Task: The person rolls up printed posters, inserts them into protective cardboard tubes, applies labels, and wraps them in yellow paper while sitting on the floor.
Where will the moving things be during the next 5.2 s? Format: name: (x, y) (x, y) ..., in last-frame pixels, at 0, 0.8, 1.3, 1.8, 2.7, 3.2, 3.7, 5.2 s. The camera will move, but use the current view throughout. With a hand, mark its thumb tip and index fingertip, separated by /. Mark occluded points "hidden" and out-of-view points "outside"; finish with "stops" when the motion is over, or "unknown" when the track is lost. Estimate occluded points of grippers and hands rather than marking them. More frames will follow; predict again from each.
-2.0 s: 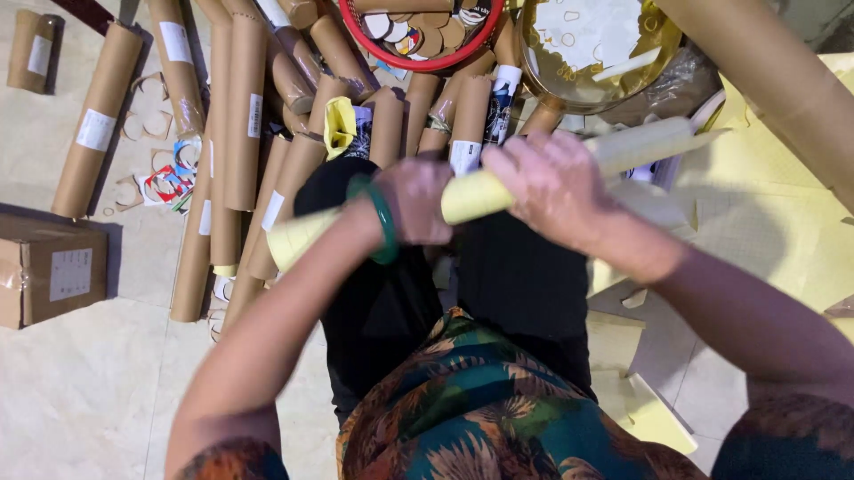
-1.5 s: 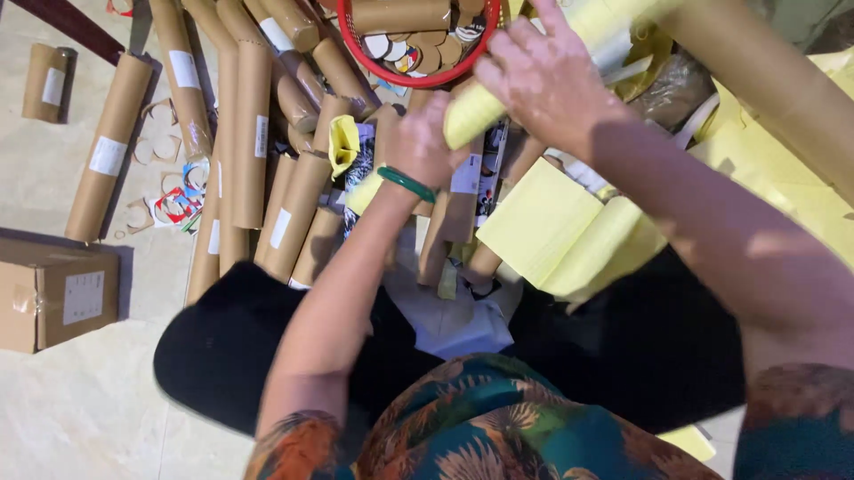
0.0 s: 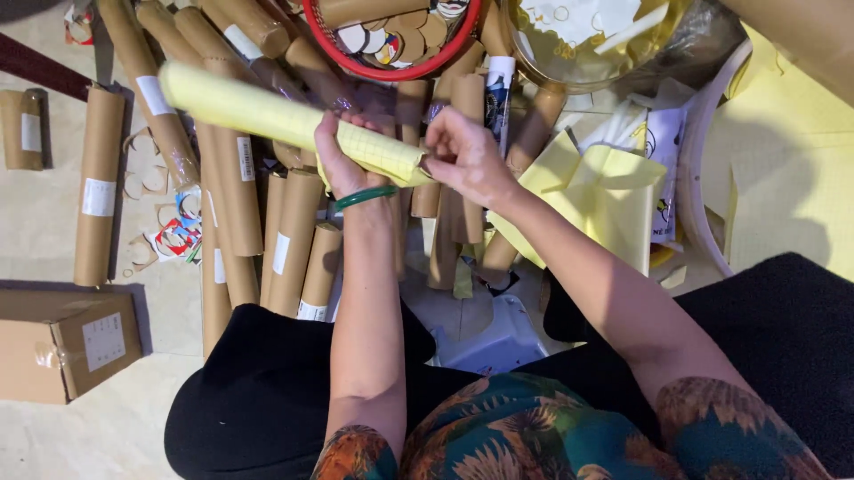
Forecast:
rolled yellow sheet: (296, 124) (305, 15) outside outside (629, 81) (669, 87) (652, 78) hidden
cardboard tube with shipping label: (467, 160) (544, 108) (603, 196) hidden hidden (635, 122) (622, 118) (661, 78)
left hand: (328, 112)/(339, 117) (351, 5)/(366, 14) (602, 29)/(585, 1) (646, 98)/(630, 81) (609, 133)/(607, 94) (643, 131)/(635, 69) (614, 101)/(621, 84) (609, 129)/(607, 81)
right hand: (429, 169)/(442, 148) (504, 144)/(536, 75) (551, 162)/(588, 97) (586, 110)/(624, 60) (658, 92)/outside (693, 112)/outside (680, 26)/(670, 29) (747, 16)/(737, 20)

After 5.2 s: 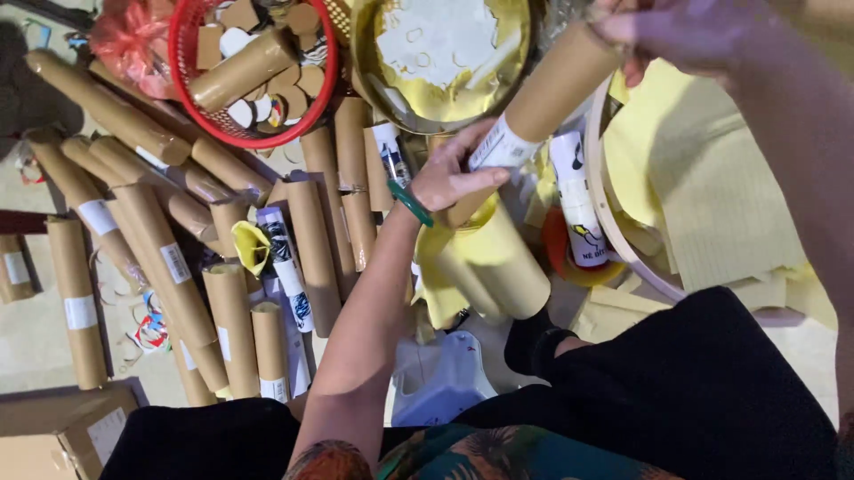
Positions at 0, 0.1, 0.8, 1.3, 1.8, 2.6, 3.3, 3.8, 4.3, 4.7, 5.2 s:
cardboard tube with shipping label: (531, 120) (522, 126) (243, 235) (257, 237) stops
plain cardboard tube: (314, 253) (314, 253) (314, 253) (337, 244) (480, 187) (532, 179) (547, 213) (530, 221) (538, 172) (532, 140) (525, 107)
rolled blue wolf poster: (284, 267) (284, 267) (284, 267) (284, 267) (287, 282) (348, 244) (387, 172) (458, 213) (505, 234) (465, 142) (448, 167)
curled yellow backing paper: (480, 264) (480, 264) (480, 264) (480, 264) (480, 264) (480, 264) (494, 241) (542, 254) (583, 240) (703, 117) (645, 148)
left hand: (505, 176)/(498, 116) (504, 191)/(496, 137) (304, 228)/(292, 212) (357, 233)/(320, 214) (308, 250)/(283, 239) (345, 224)/(327, 208) (374, 155)/(383, 155) (457, 206)/(432, 184) (470, 185)/(498, 174) (416, 117)/(463, 127) (417, 142)/(452, 158)
right hand: (606, 24)/(602, 25) outside/(578, 27) (500, 133)/(495, 133) (510, 172)/(508, 169) (483, 212)/(473, 193) (525, 198)/(519, 180) (541, 217)/(546, 199) (513, 221)/(522, 193) (543, 216)/(531, 161) (650, 125)/(666, 52) (517, 129)/(528, 97)

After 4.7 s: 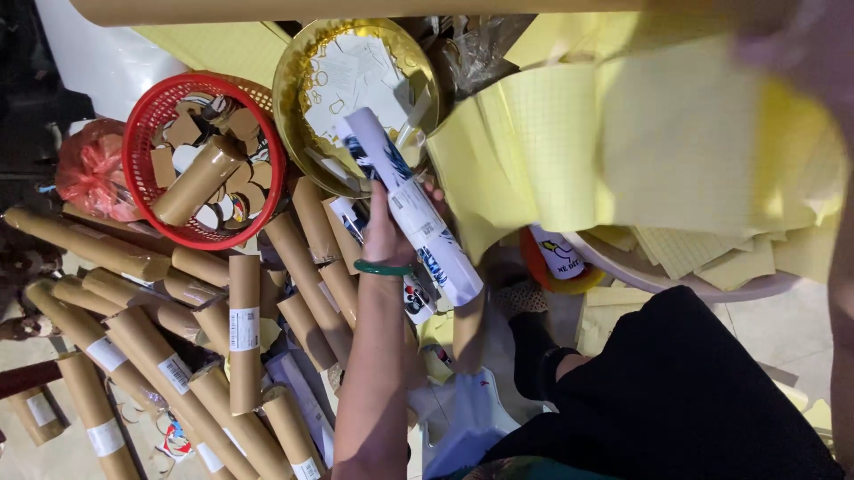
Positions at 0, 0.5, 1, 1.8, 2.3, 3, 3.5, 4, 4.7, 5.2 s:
plain cardboard tube: (484, 177) (473, 143) (467, 199) (478, 202) (462, 223) (311, 281) stops
rolled blue wolf poster: (410, 207) (404, 228) (402, 237) (406, 226) (406, 237) (289, 267) (378, 255) (371, 251) (365, 257) (353, 247)
rolled Doraemon poster: (380, 257) (380, 257) (380, 257) (380, 257) (380, 257) (380, 257) (380, 257) (380, 257) (380, 257) (398, 249)
rolled duck poster: (556, 249) (556, 249) (556, 249) (556, 249) (556, 249) (556, 249) (556, 249) (536, 220) (469, 236) (482, 210)
curled yellow backing paper: (614, 147) (593, 160) (598, 166) (553, 173) (553, 173) (532, 191) hidden hidden hidden hidden
left hand: (371, 180)/(417, 178) (380, 200)/(419, 205) (371, 206)/(406, 199) (421, 207)/(421, 197) (435, 238)/(429, 209) (343, 260)/(315, 252) (404, 253)/(389, 249) (398, 259)/(384, 248) (434, 261)/(383, 237) (406, 269)/(389, 249)
right hand: (582, 148)/(578, 76) (471, 166)/(477, 129) (475, 219)/(477, 190) (485, 221)/(484, 192) (465, 232)/(475, 204) (558, 156)/(537, 132) (530, 150)/(526, 129) (506, 211)/(505, 205) (504, 232)/(486, 212) (497, 236)/(511, 213)

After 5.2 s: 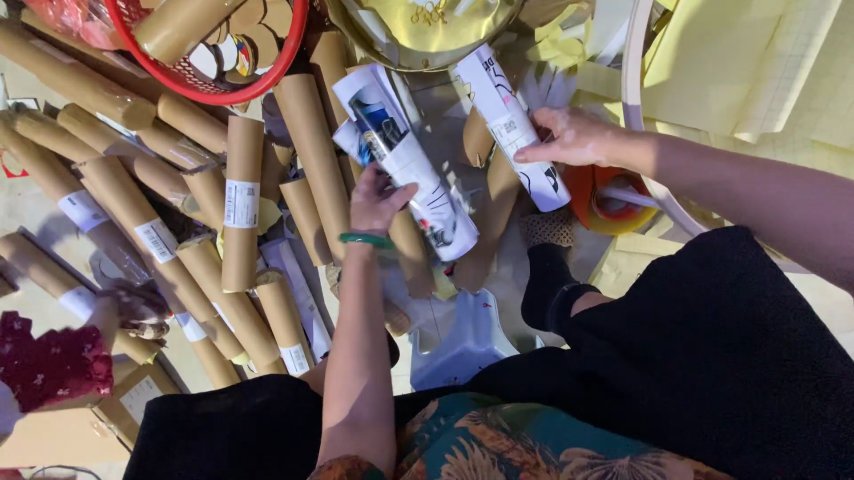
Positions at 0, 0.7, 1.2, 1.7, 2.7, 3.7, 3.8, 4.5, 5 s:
rolled Doraemon poster: (407, 163) (422, 190) (460, 186) (466, 181) (398, 101) (360, 73) stops
rolled duck poster: (510, 129) (505, 147) (498, 169) stops
white shipping label: (411, 167) (452, 159) (474, 173) (485, 170) (512, 39) (434, 137) (433, 138) (486, 130) (499, 121)
left hand: (410, 187)/(392, 162) (457, 173)/(450, 146) (501, 207)/(460, 154) (514, 204)/(452, 145) (382, 60)/(414, 54) (444, 154)/(436, 120) (444, 154)/(437, 120) (451, 138)/(376, 109) (477, 167)/(472, 154)
right hand: (520, 162)/(538, 138) (474, 169)/(475, 146) (502, 124)/(513, 115) (495, 158)/(503, 149) (543, 57)/(539, 47) (498, 142)/(494, 143) (498, 142)/(494, 144) (498, 141)/(491, 144) (489, 163)/(494, 151)

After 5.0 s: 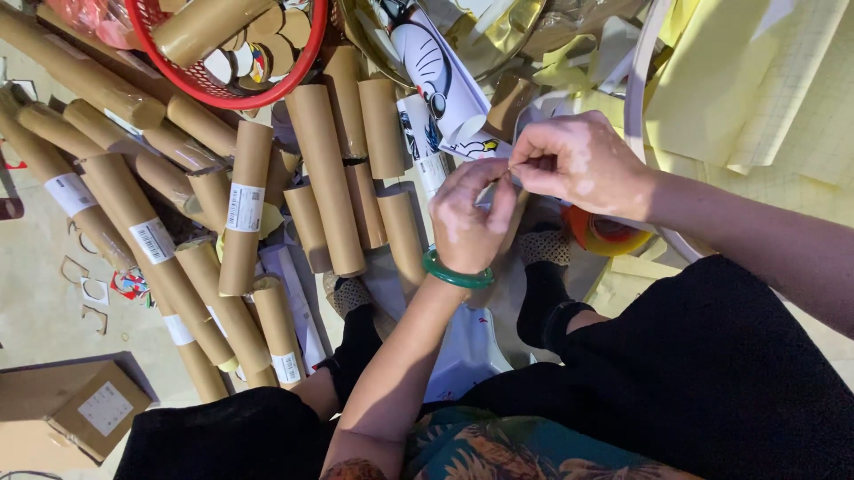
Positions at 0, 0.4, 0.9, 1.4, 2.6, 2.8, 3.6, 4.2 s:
plain cardboard tube: (326, 180) (326, 180) (326, 180) (326, 180) (368, 169) (419, 148) (475, 158) (534, 175)
white shipping label: (531, 133) (525, 129) (522, 136) (519, 146) (539, 154) (520, 177) (492, 195) (517, 201)
left hand: (506, 176)/(502, 163) (508, 176)/(505, 165) (504, 175)/(500, 167) (499, 176)/(499, 172) (383, 185)/(363, 173) (417, 180)/(429, 155) (459, 199)/(490, 164) (502, 184)/(496, 167)
right hand: (517, 173)/(522, 162) (521, 171)/(521, 167) (517, 172)/(517, 164) (515, 176)/(520, 162) (563, 134)/(556, 122) (554, 140)/(546, 127) (521, 183)/(514, 126) (547, 157)/(540, 141)

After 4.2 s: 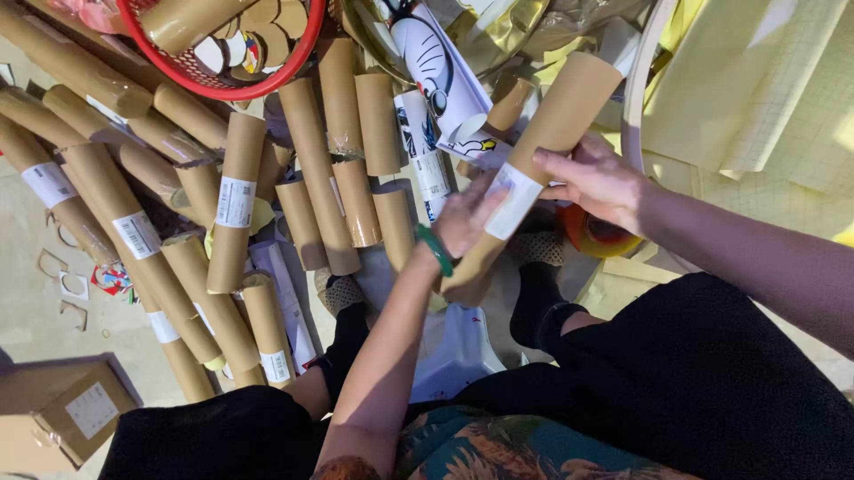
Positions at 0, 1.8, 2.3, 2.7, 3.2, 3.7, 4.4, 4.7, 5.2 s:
plain cardboard tube: (528, 176) (426, 184) stops
rolled Doraemon poster: (434, 64) (429, 138) (352, 145) (355, 132) (349, 135) (343, 133) (270, 102) (254, 84) (261, 102)
white shipping label: (511, 201) hidden (428, 197) stops
left hand: (495, 185)/(488, 167) (422, 131)/(463, 131) (312, 107)/(362, 99) (334, 106)/(364, 92) (341, 104)/(359, 103) (344, 99)/(355, 101) (278, 88)/(293, 79) (256, 100)/(287, 88) (272, 129)/(279, 119)
right hand: (540, 159)/(534, 144) outside (469, 162)/(437, 151) (463, 135)/(421, 118) (472, 158)/(459, 126) (463, 155)/(456, 136) (436, 130)/(416, 117) (426, 130)/(412, 124) (473, 21)/outside

